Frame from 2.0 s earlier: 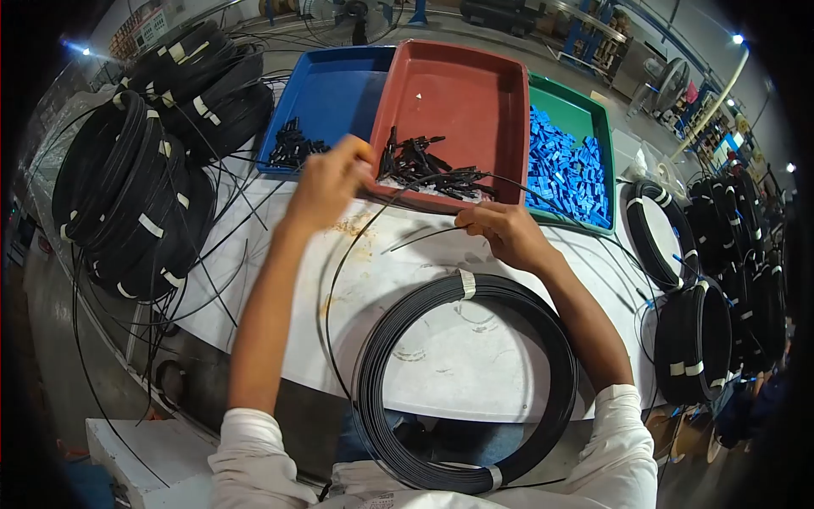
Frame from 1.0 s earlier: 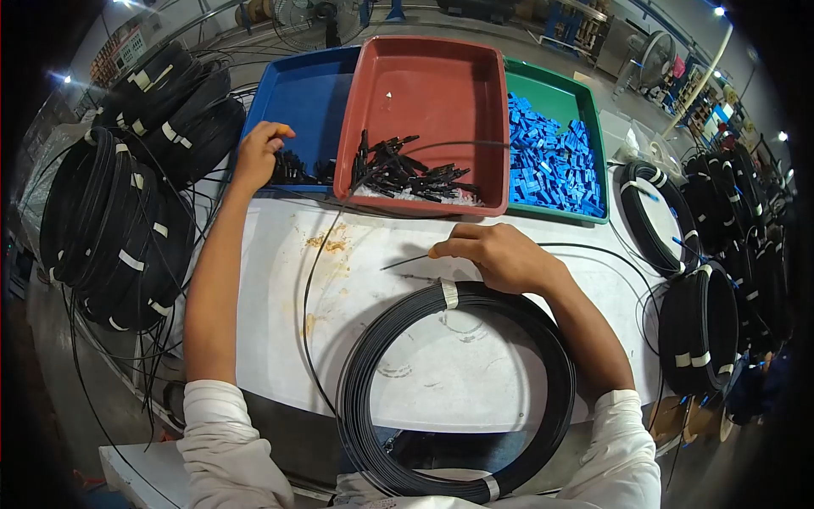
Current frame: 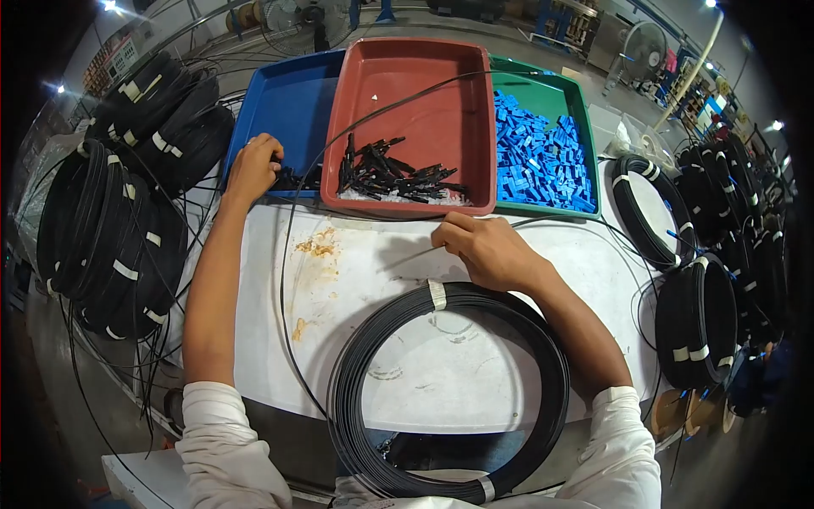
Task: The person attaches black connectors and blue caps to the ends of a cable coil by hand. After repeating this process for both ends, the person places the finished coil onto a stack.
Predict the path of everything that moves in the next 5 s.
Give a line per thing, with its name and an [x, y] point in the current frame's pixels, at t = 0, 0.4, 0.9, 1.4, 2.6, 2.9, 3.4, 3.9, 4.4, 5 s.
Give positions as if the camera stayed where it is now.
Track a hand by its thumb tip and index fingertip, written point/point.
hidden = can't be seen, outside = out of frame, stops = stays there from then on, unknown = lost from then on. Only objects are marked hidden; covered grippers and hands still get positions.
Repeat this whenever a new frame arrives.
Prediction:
black cable coil: [449, 392] [453, 395] [452, 398] [450, 398] [441, 393] [440, 390] [444, 390] [461, 400] stops
small black connector boot: hidden hidden [401, 205] [408, 218] [513, 234] [510, 237] [512, 237] hidden hidden hidden
small black connector boot: hidden hidden hidden hidden hidden hidden hidden [313, 130] [430, 218] [430, 224]
left hand: [274, 163]/[278, 152] [334, 128]/[337, 118] [391, 213]/[390, 198] [402, 228]/[396, 212] [257, 156]/[262, 138] [267, 168]/[278, 153] [280, 173]/[283, 163] [318, 136]/[313, 123] [428, 226]/[427, 209] [430, 227]/[426, 215]
right hand: [460, 254]/[440, 245] [455, 243]/[446, 236] [479, 235]/[477, 224] [482, 230]/[480, 221] [476, 237]/[477, 232] [473, 242]/[477, 235] [477, 242]/[478, 235] [490, 242]/[483, 228] stops

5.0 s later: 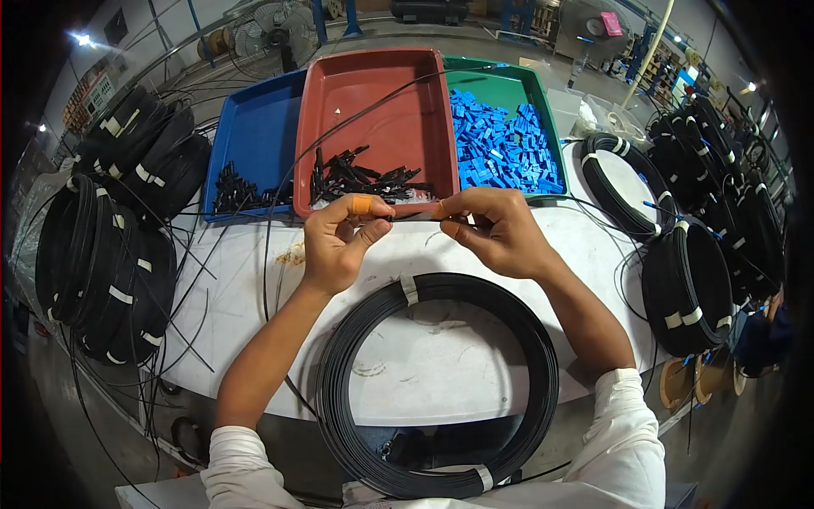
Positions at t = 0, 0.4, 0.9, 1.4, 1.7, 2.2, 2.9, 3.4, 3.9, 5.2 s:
small black connector boot: [388, 219] [388, 221] [387, 224] [401, 228] [425, 220] hidden hidden hidden hidden hidden
long black connector: hidden hidden hidden hidden hidden hidden hidden [366, 155] [379, 195] [399, 226]
left hand: [389, 222]/[384, 212] [390, 229]/[386, 218] [387, 229]/[384, 220] [393, 232]/[392, 223] [401, 229]/[392, 207] [401, 233]/[396, 215] [392, 171]/[399, 156] [362, 158]/[354, 153] [388, 203]/[392, 179] [405, 238]/[396, 212]
right hand: [450, 228]/[443, 218] [449, 228]/[442, 217] [446, 231]/[442, 224] [437, 238]/[435, 228] [445, 229]/[441, 219] [428, 243]/[427, 232] [426, 248]/[428, 241] [428, 245]/[429, 238] [427, 236]/[428, 226] [423, 255]/[422, 242]

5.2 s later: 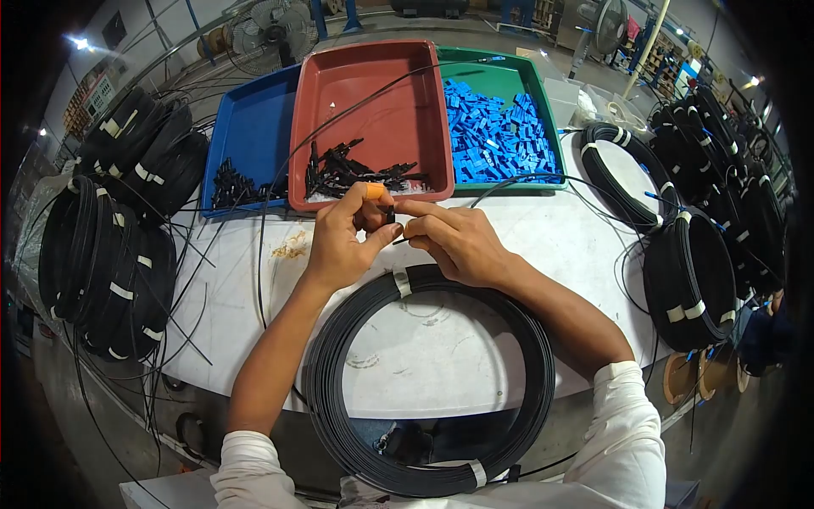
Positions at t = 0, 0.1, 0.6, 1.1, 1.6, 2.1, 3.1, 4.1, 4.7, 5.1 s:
long black connector: [389, 216] [387, 215] [383, 218] [382, 219] [381, 221] [381, 216] [384, 219] [383, 223] [400, 237] [395, 238]
left hand: [396, 229]/[386, 203] [394, 229]/[385, 204] [385, 227]/[378, 197] [381, 223]/[376, 196] [380, 224]/[374, 197] [378, 223]/[379, 195] [390, 228]/[371, 207] [390, 232]/[387, 213] [403, 245]/[397, 224] [395, 242]/[387, 227]
right hand: [414, 245]/[412, 232] [413, 245]/[411, 232] [411, 250]/[408, 234] [412, 248]/[409, 235] [413, 250]/[411, 238] [413, 245]/[412, 233] [431, 228]/[423, 219] [425, 228]/[412, 218] [424, 236]/[417, 242] [430, 234]/[420, 240]

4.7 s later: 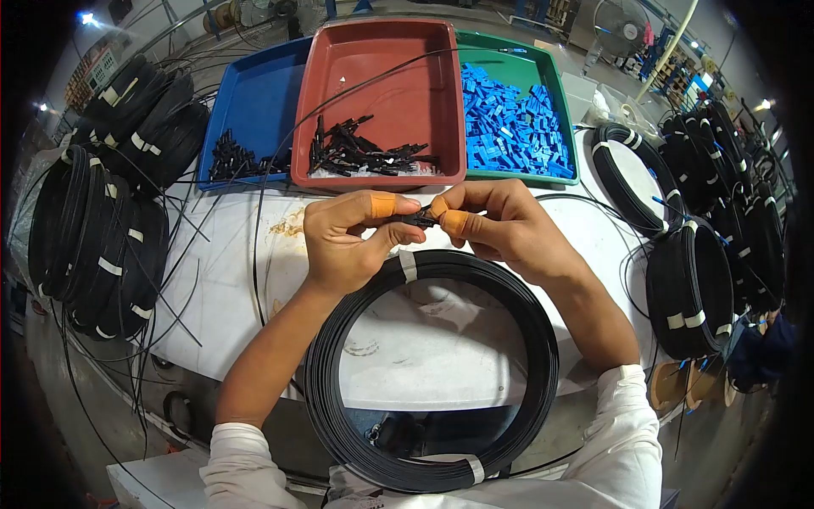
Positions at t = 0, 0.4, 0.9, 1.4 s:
left hand: [417, 228]/[412, 205] [409, 224]/[402, 207] [404, 221]/[407, 214] [398, 220]/[407, 214]

